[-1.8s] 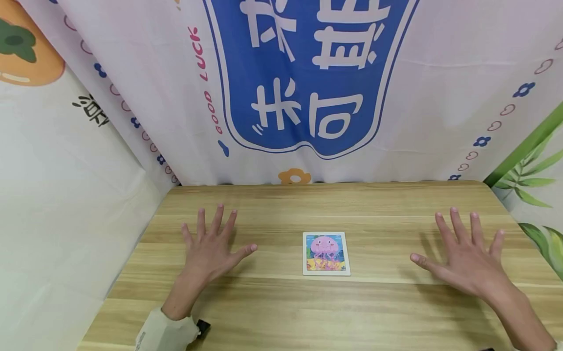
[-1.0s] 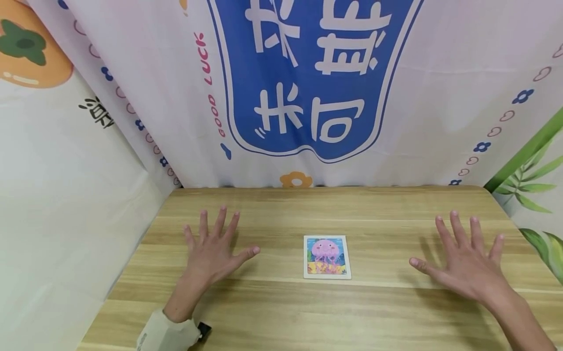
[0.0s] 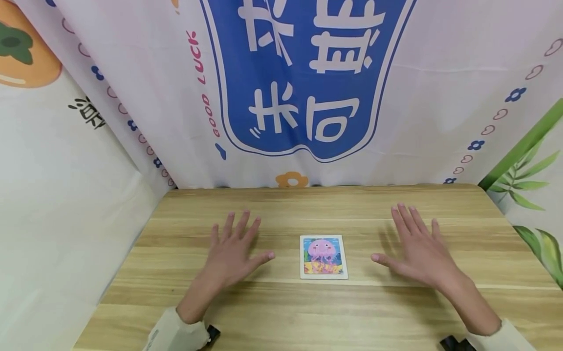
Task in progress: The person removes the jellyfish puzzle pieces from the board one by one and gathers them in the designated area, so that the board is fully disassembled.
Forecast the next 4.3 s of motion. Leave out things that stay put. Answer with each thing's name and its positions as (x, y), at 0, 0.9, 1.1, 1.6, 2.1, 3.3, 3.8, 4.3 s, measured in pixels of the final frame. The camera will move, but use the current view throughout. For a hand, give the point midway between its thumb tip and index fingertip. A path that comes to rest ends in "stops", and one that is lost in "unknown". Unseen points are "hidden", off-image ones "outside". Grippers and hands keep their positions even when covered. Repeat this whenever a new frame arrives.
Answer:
left hand: (259, 235) (288, 247) (292, 249) (297, 257) (299, 261) (299, 267) stops
right hand: (374, 230) (333, 233) (328, 234) (315, 238) (304, 240) (302, 246) stops

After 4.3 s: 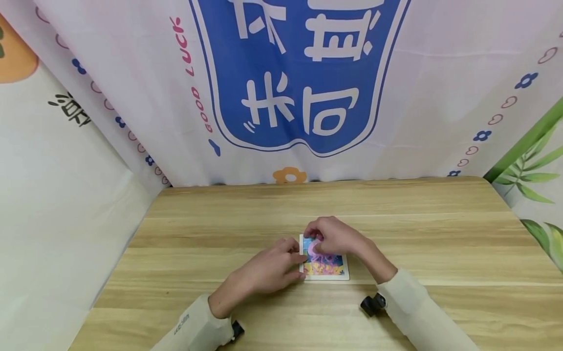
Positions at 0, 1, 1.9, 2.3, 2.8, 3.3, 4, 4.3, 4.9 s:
blue and pink corner puzzle piece: (309, 244) (308, 243) (309, 242) (315, 240) (329, 235) (344, 234) (361, 235) stops
right hand: (302, 244) (300, 241) (301, 238) (308, 234) (322, 229) (335, 228) (353, 229) (353, 230) (350, 233)

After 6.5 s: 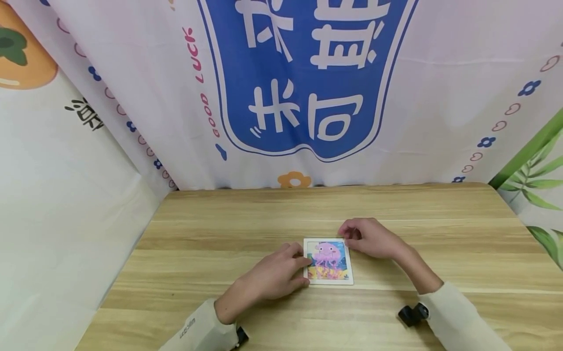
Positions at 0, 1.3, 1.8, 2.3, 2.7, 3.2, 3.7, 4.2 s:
pink jellyfish face puzzle piece: (326, 249) (326, 249) (326, 249) (325, 249) (324, 249) (325, 248) (329, 246) (341, 246)
right hand: (334, 239) (318, 248) (317, 249) (318, 249) (318, 244) (319, 242) (323, 241) (337, 239)

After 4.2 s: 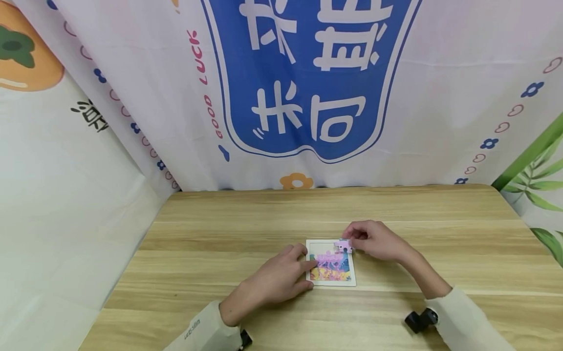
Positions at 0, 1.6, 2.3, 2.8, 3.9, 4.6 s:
pink jellyfish face puzzle piece: (344, 247) (387, 245) (385, 246) (383, 245) (381, 246) hidden
right hand: (339, 240) (380, 241) (378, 242) (376, 241) (373, 242) (339, 250)

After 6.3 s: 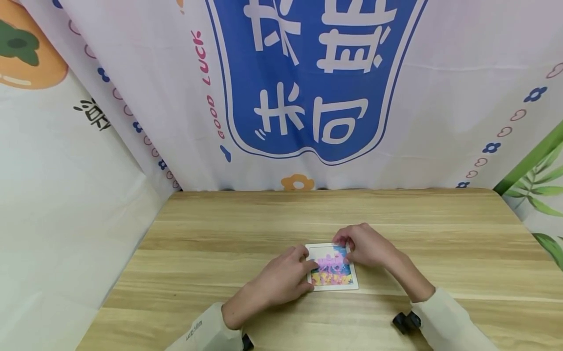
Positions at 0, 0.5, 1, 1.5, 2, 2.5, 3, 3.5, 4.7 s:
blue and pink corner puzzle piece: (340, 252) (341, 251) (340, 251) (341, 250) (350, 251) (365, 249) (379, 250) (394, 251) (403, 251)
right hand: (331, 252) (331, 253) (334, 249) (334, 247) (344, 246) (359, 245) (371, 245) (384, 245) (393, 246)

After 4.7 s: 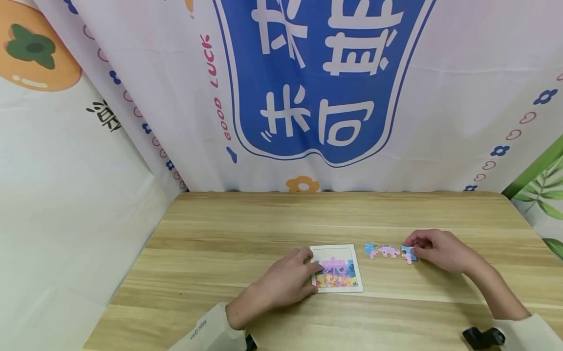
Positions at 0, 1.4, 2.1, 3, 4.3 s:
left hand: (312, 279) (304, 278) (300, 279) (300, 290) (300, 288)
right hand: (399, 249) (396, 251) (391, 249) (325, 253) (308, 263)

